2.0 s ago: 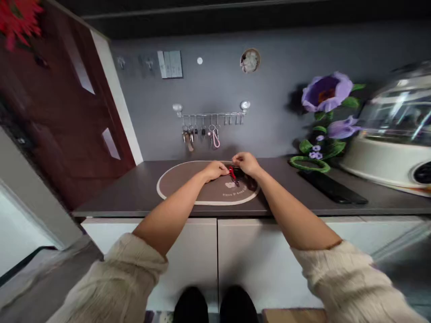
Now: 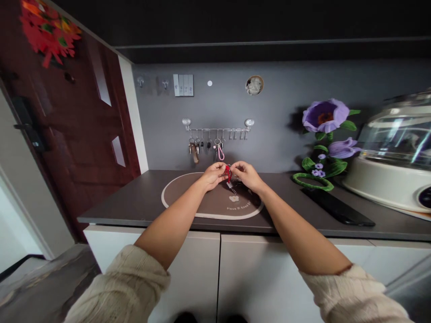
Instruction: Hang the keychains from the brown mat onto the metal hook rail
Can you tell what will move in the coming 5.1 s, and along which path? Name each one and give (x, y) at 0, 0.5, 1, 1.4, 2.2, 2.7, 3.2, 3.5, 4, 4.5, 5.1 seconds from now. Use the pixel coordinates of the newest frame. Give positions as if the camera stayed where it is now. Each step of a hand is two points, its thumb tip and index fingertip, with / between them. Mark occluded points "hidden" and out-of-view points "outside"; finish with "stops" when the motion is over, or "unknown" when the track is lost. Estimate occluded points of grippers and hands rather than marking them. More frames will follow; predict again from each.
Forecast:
red strap keychain: (228, 175) (234, 171) (234, 161) (233, 148) stops
black key with brown leather strap: (250, 196) (250, 196) (250, 196) (250, 196) (250, 196) (250, 196) (250, 196) (250, 196) (250, 196) (250, 196) (238, 189)
left hand: (228, 166)/(226, 167) (229, 168)/(229, 166) (226, 167)/(226, 168) (226, 167)/(226, 169) (223, 166)/(224, 169) (223, 167)/(224, 169) (224, 169)/(226, 171) (229, 174)/(230, 175) (233, 185)/(232, 184) (233, 181)/(232, 182) (228, 170)/(227, 170)
right hand: (231, 168)/(232, 169) (236, 163)/(237, 165) (237, 153)/(238, 155) (235, 141)/(235, 143) (234, 140)/(232, 139) (233, 146)/(232, 144) (235, 153)/(235, 150) (238, 158)/(237, 155) (242, 169)/(241, 166) (241, 171)/(240, 168) (238, 171)/(238, 168)

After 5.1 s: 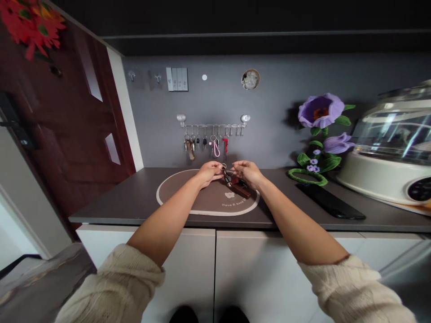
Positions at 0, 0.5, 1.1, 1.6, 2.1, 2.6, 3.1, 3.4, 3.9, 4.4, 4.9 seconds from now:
black key with brown leather strap: (234, 185) (230, 181) (231, 182) (232, 178) (234, 173) (235, 167) (236, 149) stops
right hand: (235, 167)/(234, 165) (226, 168)/(227, 166) (223, 172)/(224, 171) (230, 163)/(229, 164) (235, 158)/(234, 160) (237, 148)/(236, 151) (238, 132)/(237, 135) (237, 131)/(235, 134) (237, 132)/(235, 135) (236, 135)/(235, 137) (237, 139)/(235, 140)

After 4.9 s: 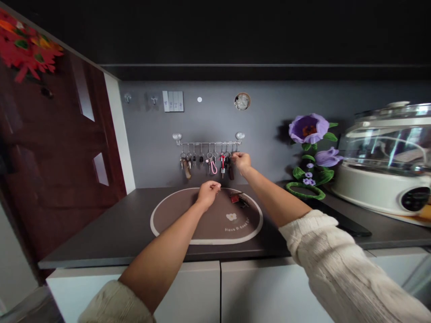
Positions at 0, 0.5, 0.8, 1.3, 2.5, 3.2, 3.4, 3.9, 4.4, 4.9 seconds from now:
black and silver key bunch: (243, 203) (243, 203) (243, 203) (243, 202) (237, 198) (232, 192) (231, 191) (229, 191) (230, 191) (231, 187)
left hand: (221, 185)/(221, 187) (223, 189)/(223, 191) (225, 191)/(225, 192) (225, 193)/(225, 194) (235, 195)/(232, 192) (228, 185)/(228, 186) (226, 182)/(226, 183) stops
right hand: (233, 156)/(231, 157) (234, 179)/(233, 178) (238, 193)/(238, 193) (242, 198)/(240, 198) (239, 186)/(239, 187) (238, 186)/(237, 186) (236, 188)/(236, 188) (234, 185)/(232, 184) (234, 184)/(234, 185) (235, 177)/(235, 179)

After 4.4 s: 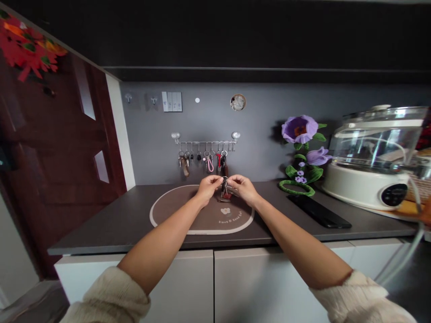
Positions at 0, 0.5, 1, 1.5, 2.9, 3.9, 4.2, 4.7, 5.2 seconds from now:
black and silver key bunch: (224, 187) (226, 183) (229, 165) (229, 163) stops
left hand: (224, 179)/(223, 179) (222, 179)/(221, 178) (220, 180)/(220, 185) (219, 180)/(219, 184) (220, 182)/(220, 185) (219, 190)/(221, 191) (219, 190)/(220, 190) (218, 185)/(221, 186) (222, 183)/(223, 183)
right hand: (228, 180)/(228, 182) (229, 174)/(230, 176) (232, 156)/(233, 158) (232, 149)/(233, 150) (233, 166)/(234, 165) (230, 191)/(230, 192) (229, 190)/(230, 192) (227, 184)/(228, 187) (225, 180)/(226, 182)

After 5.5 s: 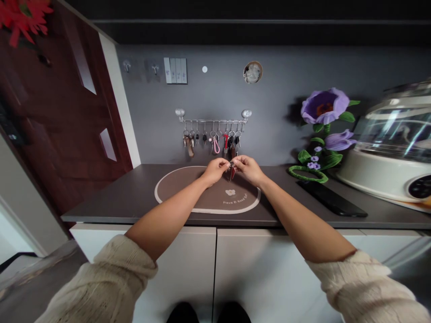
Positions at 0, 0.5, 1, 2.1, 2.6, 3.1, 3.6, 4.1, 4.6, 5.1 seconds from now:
red square tag keychain: (232, 172) (232, 169) (241, 156) (247, 139) (246, 141) (243, 141) stops
bunch of keys with tan strap: (189, 144) (189, 144) (189, 144) (189, 144) (189, 144) (189, 144) (189, 144) (189, 144) (189, 144) (199, 137)
left hand: (231, 164)/(230, 166) (231, 162)/(230, 163) (229, 163)/(227, 164) (227, 165)/(227, 167) (224, 164)/(225, 166) (218, 161)/(217, 161) (201, 183)/(179, 143) (189, 159)/(174, 141) (204, 138)/(191, 136) (210, 134)/(196, 134)
right hand: (233, 160)/(233, 163) (233, 161)/(234, 164) (241, 148)/(243, 151) (246, 133)/(245, 133) (245, 138)/(244, 137) (245, 146)/(245, 146) (226, 174)/(248, 143) (237, 161)/(248, 143) (221, 139)/(243, 136) (224, 136)/(239, 135)

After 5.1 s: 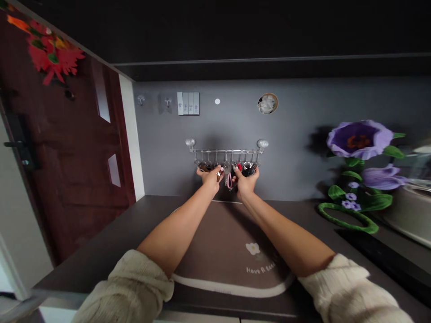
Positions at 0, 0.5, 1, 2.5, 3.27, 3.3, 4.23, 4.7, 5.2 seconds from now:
red strap keychain: (240, 168) (247, 158) (255, 156) (279, 153) (276, 165) (277, 165) (278, 160) (280, 169) (280, 173)
black key with brown leather strap: (246, 171) (252, 162) (259, 159) (271, 152) (271, 160) (271, 160) (273, 156) (275, 164) (276, 172)
black and silver key bunch: (251, 170) (256, 162) (263, 160) (267, 154) (267, 162) (268, 162) (274, 165) (277, 174) (280, 182)
red square tag keychain: (255, 169) hidden hidden (253, 156) (245, 160) (245, 160) (229, 167) stops
bunch of keys with tan strap: (209, 169) (204, 162) (208, 150) (197, 193) (198, 194) (198, 194) (199, 195) stops
left hand: (221, 165)/(205, 165) (209, 158)/(202, 157) (216, 151)/(209, 148) (209, 196)/(205, 189) (209, 197)/(205, 192) (209, 197)/(205, 192) (211, 198)/(206, 194) stops
right hand: (237, 167)/(253, 166) (245, 156)/(251, 158) (253, 155)/(255, 155) (274, 150)/(273, 147) (271, 162)/(274, 158) (272, 163)/(274, 159) (273, 158)/(273, 156) (274, 165)/(275, 164) (275, 173)/(274, 172)

